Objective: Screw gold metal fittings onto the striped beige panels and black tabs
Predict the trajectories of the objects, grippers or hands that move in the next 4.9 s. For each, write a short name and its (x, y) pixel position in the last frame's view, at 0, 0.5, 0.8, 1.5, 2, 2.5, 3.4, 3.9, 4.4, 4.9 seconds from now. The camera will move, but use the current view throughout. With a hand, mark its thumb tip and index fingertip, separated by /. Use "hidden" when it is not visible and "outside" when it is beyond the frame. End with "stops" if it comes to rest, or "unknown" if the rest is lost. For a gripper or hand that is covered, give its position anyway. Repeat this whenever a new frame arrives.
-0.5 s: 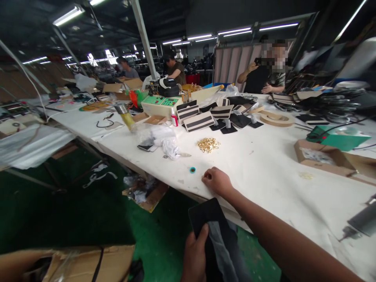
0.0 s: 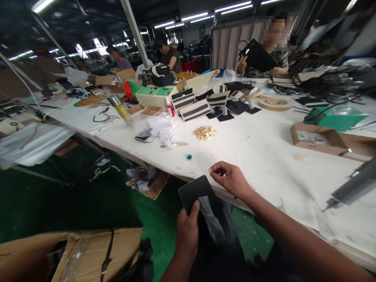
striped beige and black panel with wrapped handle: (203, 210) (244, 216) (265, 221) (289, 221) (320, 249) (306, 245) (303, 245) (293, 233) (294, 225) (297, 240)
gold metal fitting: (210, 170) (245, 202) (272, 210) (296, 207) hidden hidden hidden hidden hidden hidden
left hand: (200, 200)/(199, 197) (245, 213)/(240, 207) (264, 224)/(258, 213) (289, 243)/(288, 216) (302, 216)/(278, 190) (293, 208)/(288, 196) (285, 200)/(290, 194) (281, 202)/(289, 196) (280, 203)/(287, 197) (288, 207)/(290, 198)
right hand: (212, 175)/(211, 174) (249, 206)/(247, 206) (276, 215)/(274, 218) (299, 248)/(298, 219) (329, 219)/(310, 224) (304, 209)/(313, 221) (297, 201)/(294, 200) (367, 212)/outside (312, 153)/(307, 152) (318, 168)/(320, 168)

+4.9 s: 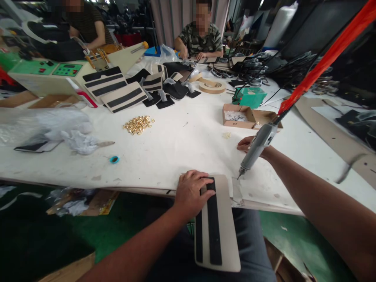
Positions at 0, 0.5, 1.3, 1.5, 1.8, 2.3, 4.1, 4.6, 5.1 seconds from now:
striped beige and black panel with wrapped handle: (216, 222) (217, 221) (218, 223) (218, 224) (218, 223) (217, 220) (220, 227) (222, 229) (222, 231)
gray hanging electric screwdriver: (258, 146) (258, 146) (258, 146) (258, 146) (258, 146) (259, 146) (239, 158) stops
right hand: (237, 147)/(239, 147) (252, 149)/(250, 152) (213, 188)/(213, 192) (213, 187)/(213, 189) (211, 185)/(213, 188) (246, 156)/(252, 153) (208, 171)/(217, 178) (208, 175)/(215, 177) (208, 173)/(214, 175)

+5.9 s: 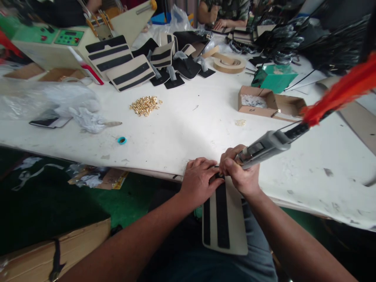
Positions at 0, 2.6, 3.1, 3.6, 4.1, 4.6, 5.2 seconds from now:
striped beige and black panel with wrapped handle: (224, 214) (174, 157) (167, 160) (145, 172) (206, 236) (223, 233) (216, 220)
gray hanging electric screwdriver: (261, 149) hidden hidden hidden (281, 136) stops
gold metal fitting: hidden hidden (152, 107) (197, 106) (231, 238) (237, 236) (225, 222)
right hand: (223, 160)/(230, 165) (158, 107)/(161, 103) (154, 107)/(155, 108) (191, 103)/(195, 104) (235, 249)/(230, 243) (239, 240)/(240, 248) (228, 228)/(229, 233)

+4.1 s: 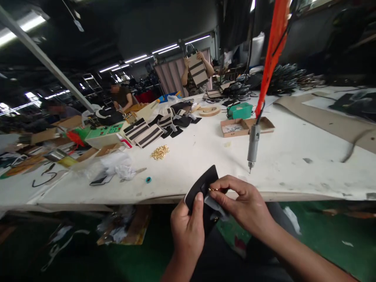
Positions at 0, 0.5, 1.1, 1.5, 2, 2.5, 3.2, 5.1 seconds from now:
striped beige and black panel with wrapped handle: (206, 201) (216, 200) (215, 200) (211, 202) (236, 229) (238, 226) (239, 220) (228, 197)
gold metal fitting: (211, 190) (221, 197) (217, 196) (210, 196) hidden hidden hidden hidden
small screw with round washer: hidden hidden hidden hidden (235, 254) (239, 248) (241, 237) hidden
left hand: (202, 197)/(204, 194) (216, 207)/(218, 200) (218, 215)/(216, 200) (219, 218)/(212, 196) (220, 198)/(212, 188) (225, 191)/(220, 183) (223, 188)/(220, 178) (222, 192)/(225, 183)
right hand: (213, 193)/(212, 193) (223, 199)/(223, 202) (220, 199)/(221, 202) (219, 226)/(212, 196) (228, 199)/(224, 197) (230, 192)/(228, 197) (230, 187)/(233, 189) (232, 139)/(231, 140)

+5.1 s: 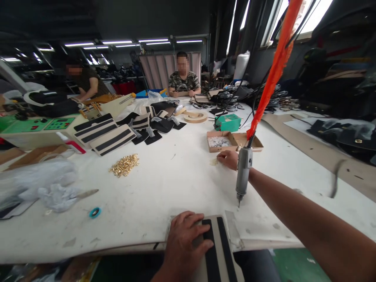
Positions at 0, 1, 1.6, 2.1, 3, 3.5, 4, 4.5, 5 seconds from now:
striped beige and black panel with wrapped handle: (213, 255) (216, 255) (217, 268) outside outside outside outside outside outside
gray hanging electric screwdriver: (243, 172) (243, 172) (243, 172) (243, 172) (243, 172) (243, 172) (247, 173) (251, 185) (233, 200)
left hand: (205, 242)/(209, 229) (204, 235)/(208, 226) (206, 237)/(209, 227) (211, 240)/(212, 229) (214, 242)/(211, 228) stops
right hand: (220, 158)/(218, 158) (241, 175)/(240, 174) (240, 172)/(240, 174) (245, 218)/(246, 222) (211, 233)/(213, 237) (211, 231)/(214, 235) (244, 197)/(253, 189) (226, 193)/(233, 199) (206, 214)/(215, 224)

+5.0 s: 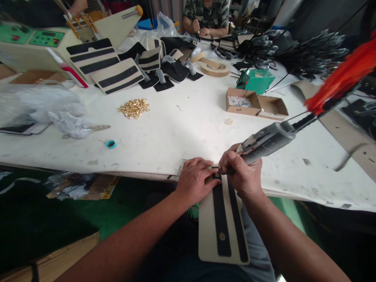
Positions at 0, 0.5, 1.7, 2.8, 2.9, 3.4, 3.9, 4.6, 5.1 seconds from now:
striped beige and black panel with wrapped handle: (222, 217) (222, 217) (222, 218) (222, 214) (222, 215) (229, 197) (220, 179) (207, 166) (214, 205)
gray hanging electric screwdriver: (263, 143) (260, 144) (252, 146) (290, 149) (283, 147) (283, 147) (283, 147) (283, 147) hidden
gold metal fitting: hidden hidden hidden hidden hidden hidden (221, 142) (206, 136) (202, 178)
gold metal fitting: hidden hidden hidden hidden hidden (231, 191) (222, 208) hidden hidden
left hand: (218, 181)/(219, 172) (218, 182)/(219, 172) (220, 179)/(219, 172) (217, 179)/(218, 171) (217, 179)/(218, 170) (211, 170)/(215, 168) (220, 190)/(220, 181) (211, 181)/(214, 181) (215, 212)/(218, 232)
right hand: (227, 153)/(231, 164) (225, 153)/(229, 163) (218, 159)/(222, 163) (270, 163)/(279, 151) (266, 182)/(277, 165) (254, 210)/(242, 201) (253, 191)/(258, 180) (220, 196)/(216, 191) unknown

